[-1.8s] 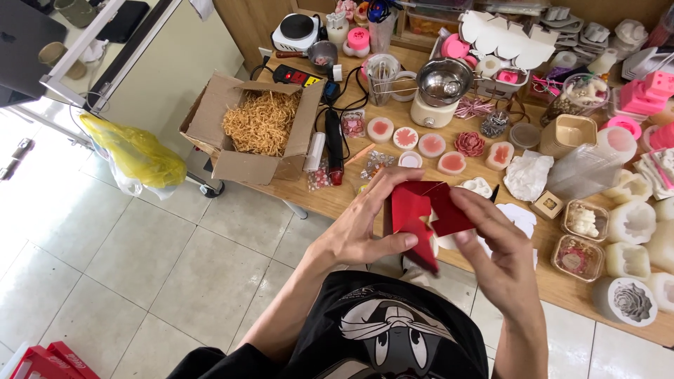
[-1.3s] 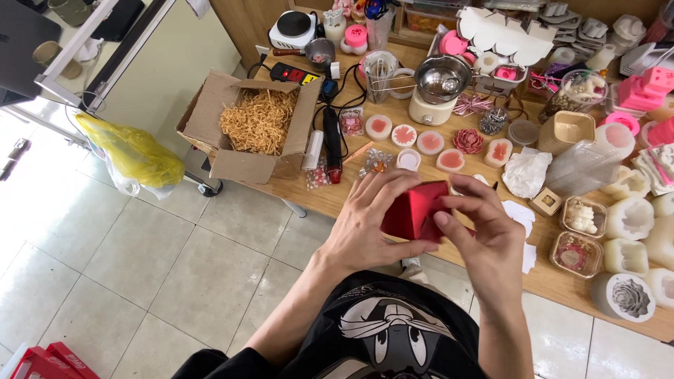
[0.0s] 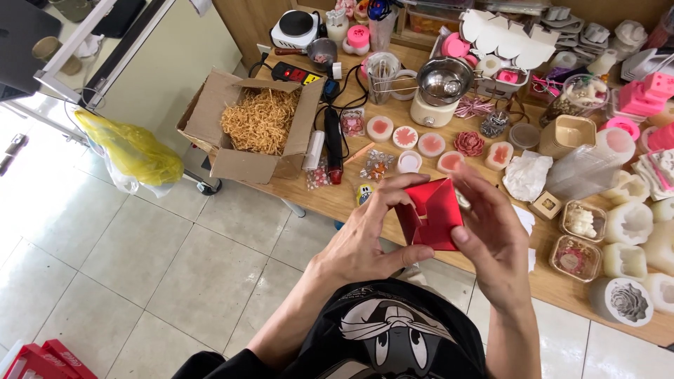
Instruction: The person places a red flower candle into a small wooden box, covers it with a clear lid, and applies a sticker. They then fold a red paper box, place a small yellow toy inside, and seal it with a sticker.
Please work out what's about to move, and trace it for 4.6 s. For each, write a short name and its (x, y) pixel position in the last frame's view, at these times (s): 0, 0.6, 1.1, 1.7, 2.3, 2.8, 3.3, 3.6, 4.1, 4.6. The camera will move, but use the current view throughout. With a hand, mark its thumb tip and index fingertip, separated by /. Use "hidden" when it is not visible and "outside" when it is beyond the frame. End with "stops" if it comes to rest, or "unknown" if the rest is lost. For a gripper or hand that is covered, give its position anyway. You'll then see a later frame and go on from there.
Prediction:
red paper gift box: (430, 214) (433, 218) (441, 219) (429, 222) (436, 226) (439, 224) (443, 223) (440, 222) (444, 227) (447, 229)
left hand: (432, 257)/(413, 199) (424, 257)/(420, 220) (421, 259)/(416, 213) (430, 263)/(424, 202) (430, 283)/(433, 223) (427, 279)/(432, 216) (434, 273)/(439, 222) (436, 274)/(437, 216) (433, 275)/(435, 203) (421, 273)/(418, 204)
right hand: (455, 228)/(464, 185) (469, 220)/(459, 190) (513, 212)/(477, 190) (447, 224)/(458, 182) (460, 221)/(458, 182) (476, 215)/(460, 184) (477, 208)/(457, 185) (467, 208)/(457, 183) (478, 213)/(461, 186) (487, 216)/(469, 192)

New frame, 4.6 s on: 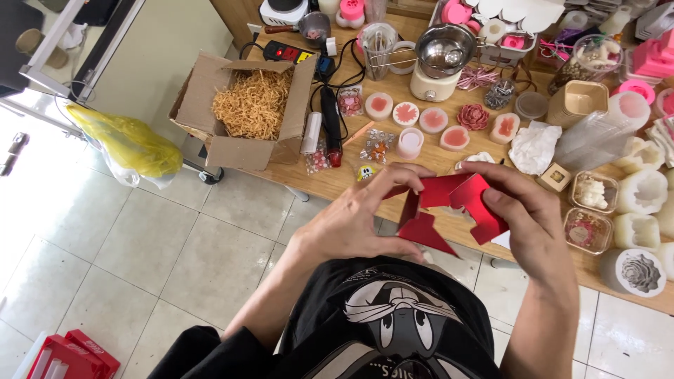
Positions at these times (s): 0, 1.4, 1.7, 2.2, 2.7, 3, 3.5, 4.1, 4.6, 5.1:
red paper gift box: (447, 211) (431, 181) (410, 186) (428, 211) (441, 187) (445, 210) (439, 198) (446, 216) (454, 219) (464, 218)
left hand: (419, 258)/(414, 185) (443, 223)/(397, 147) (431, 230)/(385, 140) (387, 195)/(407, 152) (422, 200)/(417, 165) (411, 189)/(420, 170) (378, 164)/(390, 155) (423, 194)/(435, 174) (432, 203)/(448, 178) (436, 207)/(448, 180)
right hand: (490, 193)/(470, 168) (422, 216)/(456, 153) (458, 222)/(486, 168) (466, 217)/(464, 200) (459, 196)/(469, 168) (445, 206)/(446, 190) (448, 199)/(450, 191) (445, 191)/(446, 188) (453, 192)/(454, 188) (460, 187)/(487, 176)

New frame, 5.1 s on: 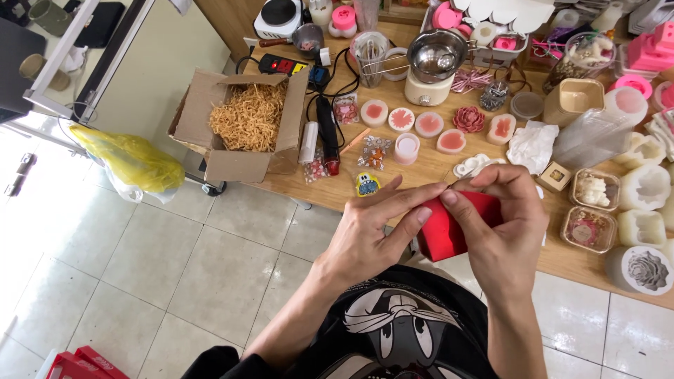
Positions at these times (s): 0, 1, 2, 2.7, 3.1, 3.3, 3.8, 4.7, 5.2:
red paper gift box: (453, 223) (434, 211) (413, 205) (407, 196) (399, 196) (401, 198) (409, 211) (401, 214) (395, 204)
left hand: (424, 214)/(435, 187) (405, 203)/(415, 167) (414, 246)/(400, 158) (422, 240)/(390, 164) (420, 238)/(387, 164) (420, 242)/(391, 166) (419, 252)/(403, 182) (415, 236)/(405, 183) (403, 224)/(395, 189)
right hand: (448, 193)/(473, 182) (446, 204)/(459, 179) (435, 218)/(436, 178) (444, 207)/(431, 191) (434, 226)/(440, 220) (436, 226)/(434, 212) (429, 220)/(429, 167) (432, 213)/(430, 167) (438, 200)/(424, 175)

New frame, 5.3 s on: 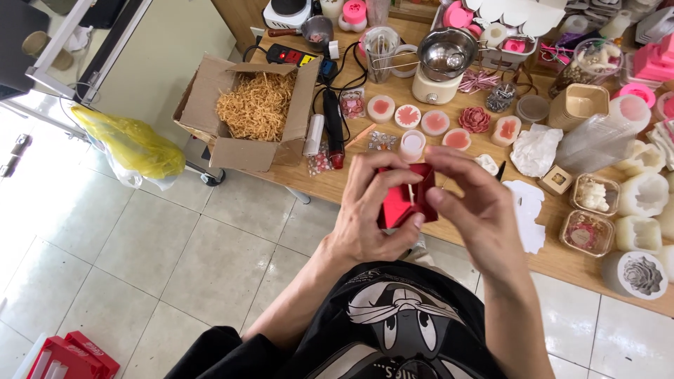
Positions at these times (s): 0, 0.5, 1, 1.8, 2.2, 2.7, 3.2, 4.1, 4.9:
red paper gift box: (409, 196) (421, 204) (417, 167) (404, 200) (407, 195) stops
small yellow cartoon toy packet: hidden (368, 177) (368, 177) (368, 177) (368, 177) (360, 176) (386, 188) (427, 190) (472, 175)
left hand: (419, 217)/(414, 176) (440, 238)/(430, 176) (408, 202)/(387, 151) (371, 200)/(378, 201) (369, 191)/(352, 189) (366, 185)/(351, 171) (374, 175)/(377, 171) (420, 202)/(415, 168) (402, 170)/(400, 150)
right hand: (432, 195)/(430, 160) (426, 196)/(426, 156) (510, 175)/(508, 138) (429, 200)/(427, 186) (417, 203)/(427, 192) (410, 177)/(416, 168) (413, 174)/(414, 175) (453, 174)/(448, 158) (478, 178)/(480, 163)

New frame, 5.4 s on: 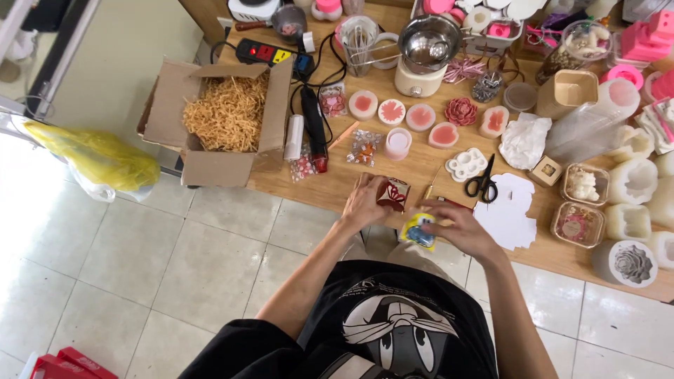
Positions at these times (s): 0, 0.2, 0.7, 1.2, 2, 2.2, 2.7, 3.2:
small yellow cartoon toy packet: (419, 232) (414, 221) (412, 220) (418, 223) (414, 186) (412, 182) (406, 186) (403, 189)
left hand: (393, 210)/(387, 178) (392, 205)/(397, 176) (382, 209)/(393, 189) (382, 205)/(386, 196) (384, 206)/(391, 199) (383, 205)/(393, 197) (386, 205)/(388, 199) (383, 204)/(385, 200)
right hand: (426, 228)/(423, 216) (414, 220)/(417, 214) (414, 220)/(415, 212) (420, 221)/(420, 214) (421, 181)/(421, 184) (418, 178)/(420, 179) (409, 189)/(418, 178) (405, 190)/(413, 180)

